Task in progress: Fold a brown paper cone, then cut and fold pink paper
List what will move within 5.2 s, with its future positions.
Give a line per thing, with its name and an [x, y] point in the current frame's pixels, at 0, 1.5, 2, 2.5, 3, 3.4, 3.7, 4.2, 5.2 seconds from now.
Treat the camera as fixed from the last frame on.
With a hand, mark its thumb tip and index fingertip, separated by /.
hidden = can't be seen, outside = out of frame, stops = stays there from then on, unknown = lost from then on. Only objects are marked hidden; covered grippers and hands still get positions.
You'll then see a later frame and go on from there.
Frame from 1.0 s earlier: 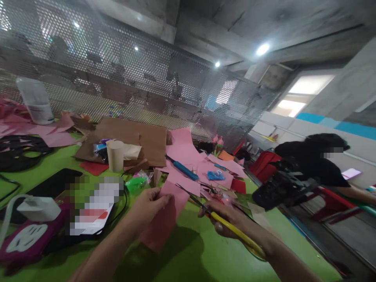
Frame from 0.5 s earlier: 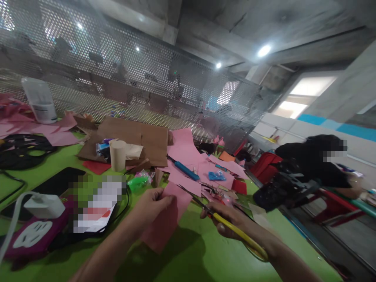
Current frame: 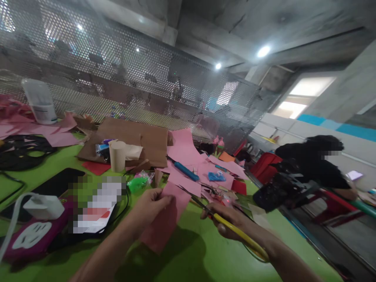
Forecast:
square pink paper sheet: [167, 216] [166, 220] [166, 220] [165, 223] [165, 225] stops
right hand: [217, 225]/[203, 219] [210, 229]/[203, 222] [209, 233]/[204, 224] [213, 230]/[203, 223] [209, 232]/[200, 221] [209, 232]/[200, 221] [210, 231]/[200, 223] [209, 233]/[199, 222] [211, 229]/[199, 222]

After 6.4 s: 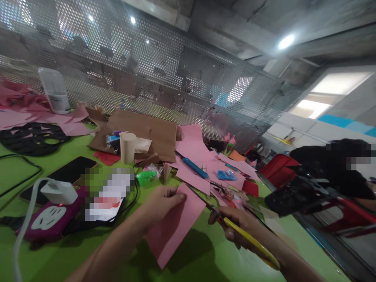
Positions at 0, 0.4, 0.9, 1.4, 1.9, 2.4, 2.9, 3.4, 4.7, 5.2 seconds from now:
square pink paper sheet: [175, 224] [175, 223] [176, 226] [176, 229] [176, 228] [176, 219] [173, 216] [175, 221] [177, 247] [180, 231]
scissors with yellow and red handles: [230, 223] [230, 223] [227, 224] [225, 223] [224, 221] [209, 159] [204, 159] stops
left hand: [189, 195]/[185, 205] [190, 195]/[180, 206] [190, 197]/[182, 209] [192, 199]/[187, 211] [193, 199]/[183, 211] [187, 188]/[184, 198] [185, 190]/[178, 199] [182, 188]/[180, 198] outside/[170, 238] [160, 244]/[161, 248]
right hand: [220, 231]/[211, 224] [217, 231]/[211, 224] [221, 233]/[210, 222] [218, 233]/[206, 221] [210, 224]/[207, 222] [206, 159]/[206, 156] [192, 181]/[190, 180] [203, 209]/[206, 210] [206, 234]/[198, 231] [205, 237]/[202, 224]

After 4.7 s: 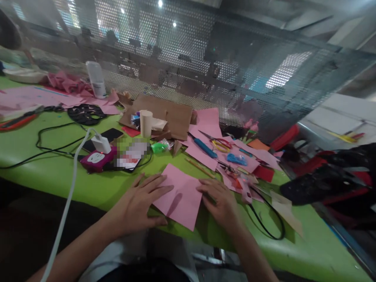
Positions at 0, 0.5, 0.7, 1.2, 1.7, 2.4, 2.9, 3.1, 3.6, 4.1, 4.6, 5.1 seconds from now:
square pink paper sheet: [178, 196] [181, 186] [187, 185] [196, 183] [190, 180] [176, 185] [177, 180] stops
left hand: [164, 218]/[173, 188] [165, 190]/[165, 193] [163, 184]/[166, 175] [173, 182]/[185, 163] [172, 188]/[187, 187] [153, 196]/[164, 196] [157, 179]/[158, 172] [158, 179]/[160, 179] [156, 180]/[160, 181] [156, 177]/[160, 181] [155, 179]/[159, 181] [156, 179]/[162, 178]
right hand: [204, 194]/[197, 191] [202, 194]/[202, 186] [203, 190]/[206, 177] [207, 187]/[211, 174] unknown

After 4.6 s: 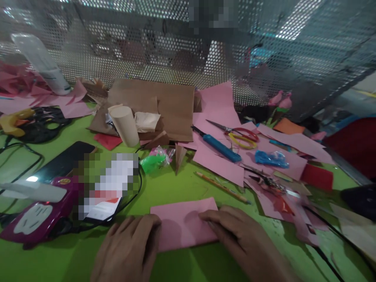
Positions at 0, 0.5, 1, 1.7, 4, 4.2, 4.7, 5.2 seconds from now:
square pink paper sheet: [184, 224] [184, 226] [185, 223] [185, 224] [189, 229] [206, 213] [215, 218] [212, 222]
left hand: [149, 229]/[157, 227] [150, 230]/[160, 221] [167, 261]/[189, 238] [175, 280]/[188, 239] [181, 221]/[182, 217] [191, 206]/[187, 213] [206, 219]/[196, 217] [203, 214]/[202, 217]
right hand: [212, 222]/[199, 218] [211, 223]/[199, 215] [212, 222]/[200, 214] outside/[194, 249] [237, 261]/[222, 229] [251, 219]/[249, 187] [236, 214]/[230, 196] [238, 214]/[233, 202]

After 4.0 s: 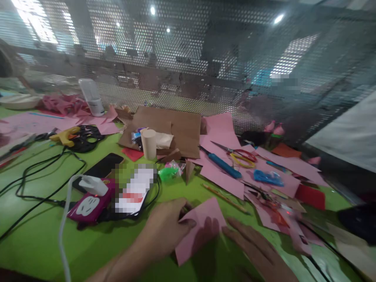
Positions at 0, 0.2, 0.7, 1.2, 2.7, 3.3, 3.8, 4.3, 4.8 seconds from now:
square pink paper sheet: [199, 229] [212, 211] [219, 217] [217, 220] [213, 221] [218, 214] [220, 228] [221, 236] [226, 228]
left hand: [192, 220]/[193, 218] [200, 206]/[197, 211] [212, 216]/[204, 216] [210, 211]/[209, 217] [198, 196]/[196, 200] [202, 206]/[199, 198] [189, 204]/[194, 202] [208, 200]/[212, 193] [219, 207]/[218, 215]
right hand: [239, 261]/[225, 229] [246, 218]/[243, 194] [234, 213]/[230, 203] [236, 214]/[233, 208] [243, 212]/[242, 197] [243, 212]/[240, 196] [247, 213]/[247, 209] [255, 223]/[251, 226] [269, 212]/[245, 197]

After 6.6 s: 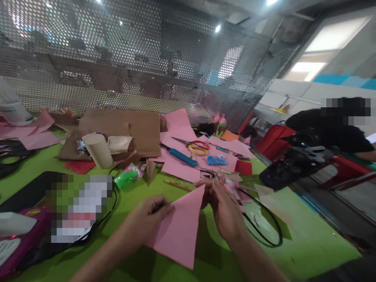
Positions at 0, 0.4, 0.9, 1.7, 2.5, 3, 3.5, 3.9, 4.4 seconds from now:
square pink paper sheet: [180, 230] [181, 232] [189, 217] [186, 212] [183, 226] [182, 230] [180, 230] [185, 219] [190, 203]
left hand: [175, 205]/[170, 218] [176, 207]/[171, 219] [171, 205]/[165, 218] [165, 199]/[167, 207] [174, 210]/[174, 219] [174, 213]/[171, 224] [173, 211]/[166, 222] [168, 208]/[164, 219] [155, 196]/[151, 207]
right hand: [211, 180]/[199, 187] [199, 188]/[200, 196] [196, 191]/[197, 193] [197, 190]/[197, 193] [179, 208]/[183, 207] [189, 196]/[192, 198] [197, 188]/[195, 189] [196, 189]/[197, 189] [206, 182]/[208, 180]

